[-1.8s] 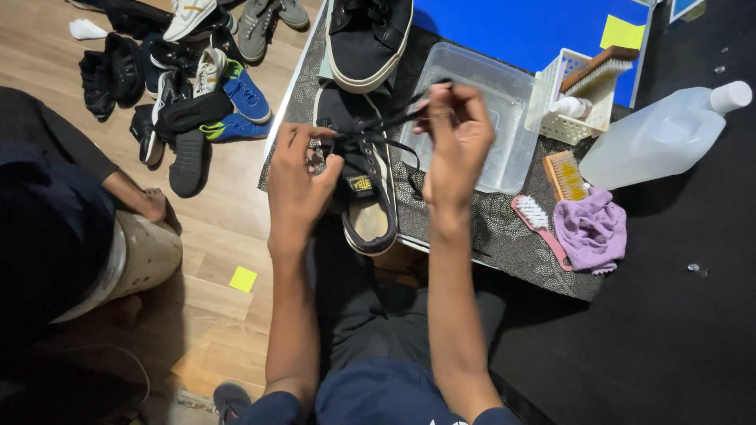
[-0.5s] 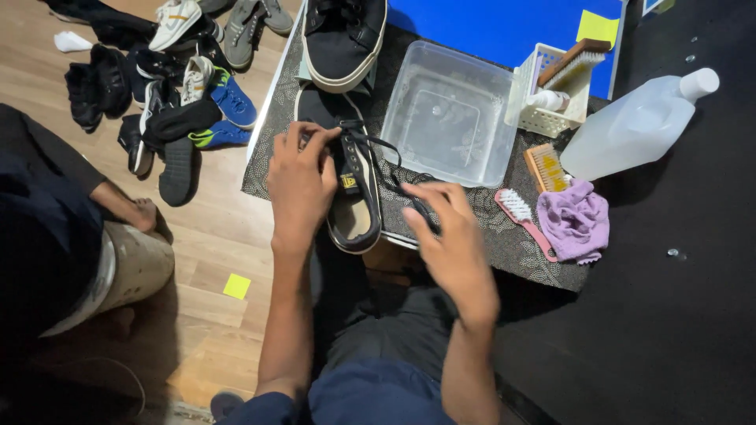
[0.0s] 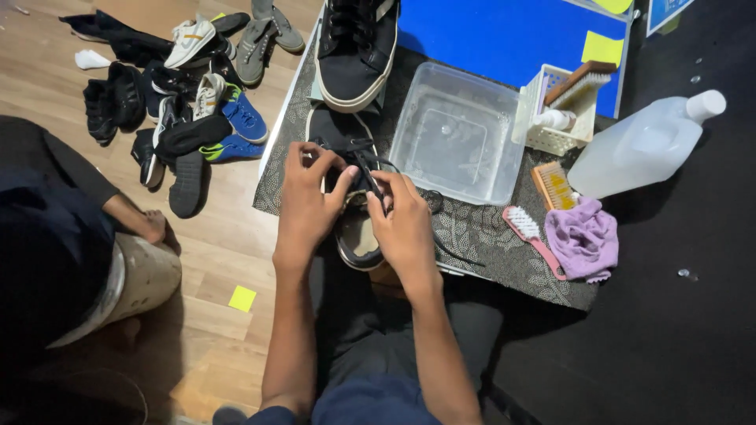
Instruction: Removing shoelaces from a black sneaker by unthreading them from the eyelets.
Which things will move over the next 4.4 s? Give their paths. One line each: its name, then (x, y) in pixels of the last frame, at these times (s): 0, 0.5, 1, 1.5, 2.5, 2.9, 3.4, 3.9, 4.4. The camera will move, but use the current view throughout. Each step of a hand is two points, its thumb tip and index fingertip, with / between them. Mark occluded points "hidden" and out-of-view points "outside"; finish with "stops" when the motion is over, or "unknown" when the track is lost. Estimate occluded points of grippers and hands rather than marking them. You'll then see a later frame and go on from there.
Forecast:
black shoelace: (360, 159) (315, 154) (320, 156) (359, 156) (268, 185) (312, 194) (366, 161) (363, 160) (318, 173)
left hand: (355, 167)/(341, 171) (247, 143)/(269, 149) (274, 155)/(265, 156) (349, 170)/(348, 153) (189, 227)/(172, 201) (223, 205)/(218, 199) (359, 169)/(350, 167) (349, 166)/(346, 174) (277, 162)/(288, 174)
right hand: (370, 194)/(373, 176) (380, 192)/(378, 175) (382, 192)/(380, 173) (380, 192)/(378, 172) (384, 196)/(382, 178) stops

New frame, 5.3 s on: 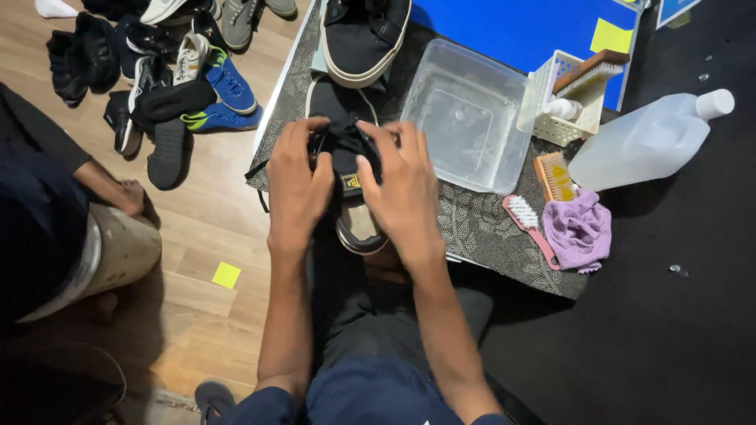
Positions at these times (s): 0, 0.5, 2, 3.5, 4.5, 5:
black shoelace: (343, 133) (314, 140) (326, 134) (340, 135) (335, 120) (327, 138)
left hand: (317, 160)/(328, 121) (283, 130)/(269, 131) (318, 156)/(313, 131) (313, 152)/(317, 139) (311, 155)/(316, 141) (314, 155)/(319, 135)
right hand: (364, 159)/(362, 127) (346, 128)/(355, 132) (341, 135)/(349, 130) (346, 139)/(339, 111) (372, 54)/(367, 69) (342, 158)/(341, 139)

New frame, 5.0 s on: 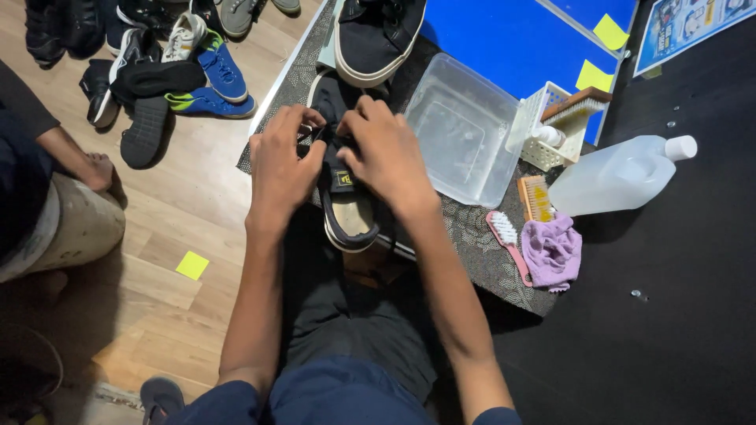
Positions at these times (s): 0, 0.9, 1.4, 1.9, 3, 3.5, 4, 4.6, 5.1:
black canvas sneaker: (343, 162) (339, 162) (343, 164) (347, 163) (350, 164) (350, 166) (350, 163) (356, 152) (363, 152)
black shoelace: (331, 130) (320, 129) (370, 123) (353, 130) (214, 126) (219, 160) (278, 164) (360, 122) (322, 161)
left hand: (316, 145)/(324, 125) (314, 142)/(319, 126) (311, 143)/(317, 129) (331, 145)/(326, 129) (19, 125)/(20, 128) (59, 194)/(54, 187) (217, 137)/(197, 139) (345, 167)/(358, 126) (344, 129)/(352, 126)
right hand: (343, 152)/(344, 133) (359, 131)/(344, 121) (417, 76)/(418, 68) (356, 123)/(359, 101) (381, 155)/(373, 133) (351, 139)/(358, 139) (354, 140)/(357, 136) (341, 147)/(336, 149) (343, 183)/(345, 155)

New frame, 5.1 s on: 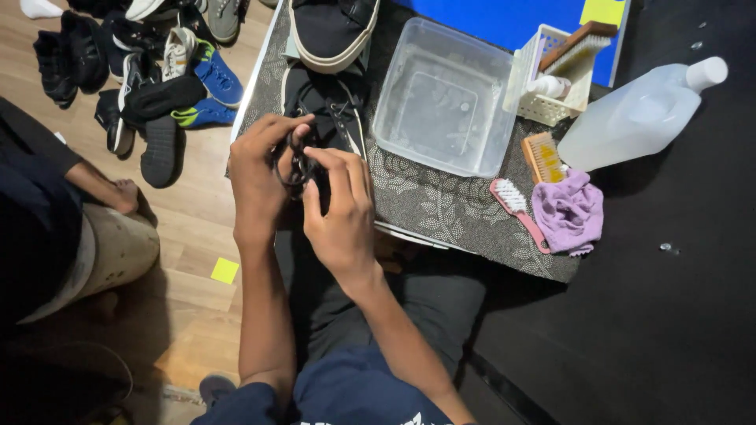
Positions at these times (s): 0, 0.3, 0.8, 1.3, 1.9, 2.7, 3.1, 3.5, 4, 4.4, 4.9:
black canvas sneaker: (327, 144) (329, 142) (329, 142) (320, 151) (323, 161) (327, 155) (329, 157) (329, 157) (333, 153) stops
black shoelace: (292, 159) (277, 153) (273, 145) (181, 208) (302, 153) (327, 144) (342, 196) (358, 219) (376, 231) (384, 239) (404, 242)
left hand: (306, 122)/(317, 117) (285, 116)/(300, 116) (259, 106)/(278, 108) (36, 310)/(94, 296) (288, 137)/(290, 107) (313, 132)/(316, 112) (323, 135)/(305, 104) (325, 131)/(297, 102) (328, 135)/(306, 107) (326, 131)/(303, 103) (291, 112)/(293, 111)
right hand: (314, 179)/(306, 151) (315, 184)/(306, 156) (304, 182)/(302, 158) (335, 182)/(316, 151) (329, 124)/(330, 112) (339, 187)/(354, 204) (356, 236)/(369, 252) (379, 276)/(386, 293) (413, 303)/(423, 328) (432, 332)/(439, 357) (492, 369)/(499, 378)

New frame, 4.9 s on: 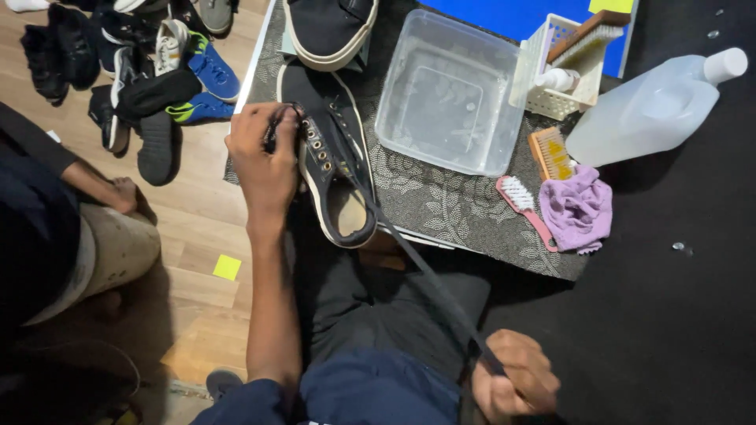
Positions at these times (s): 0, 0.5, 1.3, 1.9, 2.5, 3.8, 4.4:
black canvas sneaker: (331, 153) (324, 156) (326, 156) (308, 153) (308, 153) (324, 163) (335, 169)
black shoelace: (408, 248) (331, 274) (305, 209) (421, 259) (419, 275) (450, 199) (334, 158)
left hand: (288, 114)/(290, 112) (318, 171)/(347, 158) (271, 149)/(282, 146) (353, 227)/(365, 187) (368, 249)/(329, 171) (310, 136)/(316, 106) (317, 114)/(340, 119)
right hand: (499, 378)/(506, 385) outside (361, 293)/(360, 294) (579, 377)/(554, 358) (539, 324)/(545, 341) (527, 200)/(469, 236) (321, 166)/(323, 101)

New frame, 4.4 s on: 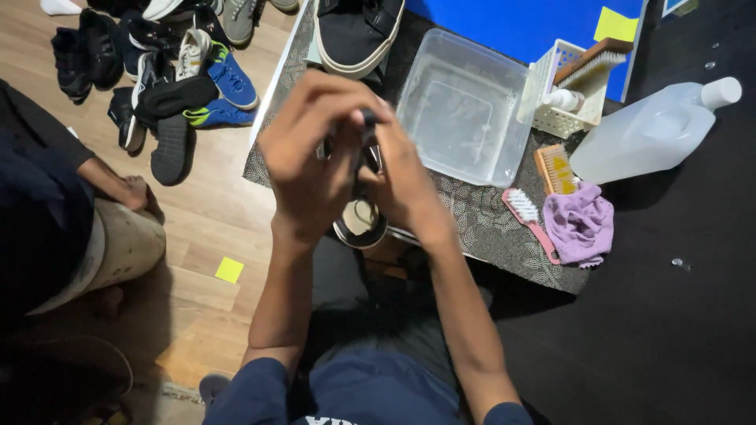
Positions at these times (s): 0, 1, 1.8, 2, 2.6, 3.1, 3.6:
black canvas sneaker: (358, 165) (344, 162) (349, 163) (349, 163) (351, 175) (382, 206) (396, 201)
black shoelace: (366, 148) (432, 106) (360, 224) (245, 204) (270, 91) (298, 107) (311, 109)
left hand: (360, 103)/(378, 110) (309, 172)/(331, 113) (312, 216)/(349, 202) (228, 185)/(248, 195) (269, 106)/(264, 67) (330, 118)/(320, 108) (354, 155)/(348, 156)
right hand: (345, 162)/(351, 101) (456, 88)/(438, 95) (372, 240)/(358, 230) (383, 246)/(387, 202) (356, 267)/(375, 254) (411, 294)/(420, 285) (439, 276)/(444, 269)

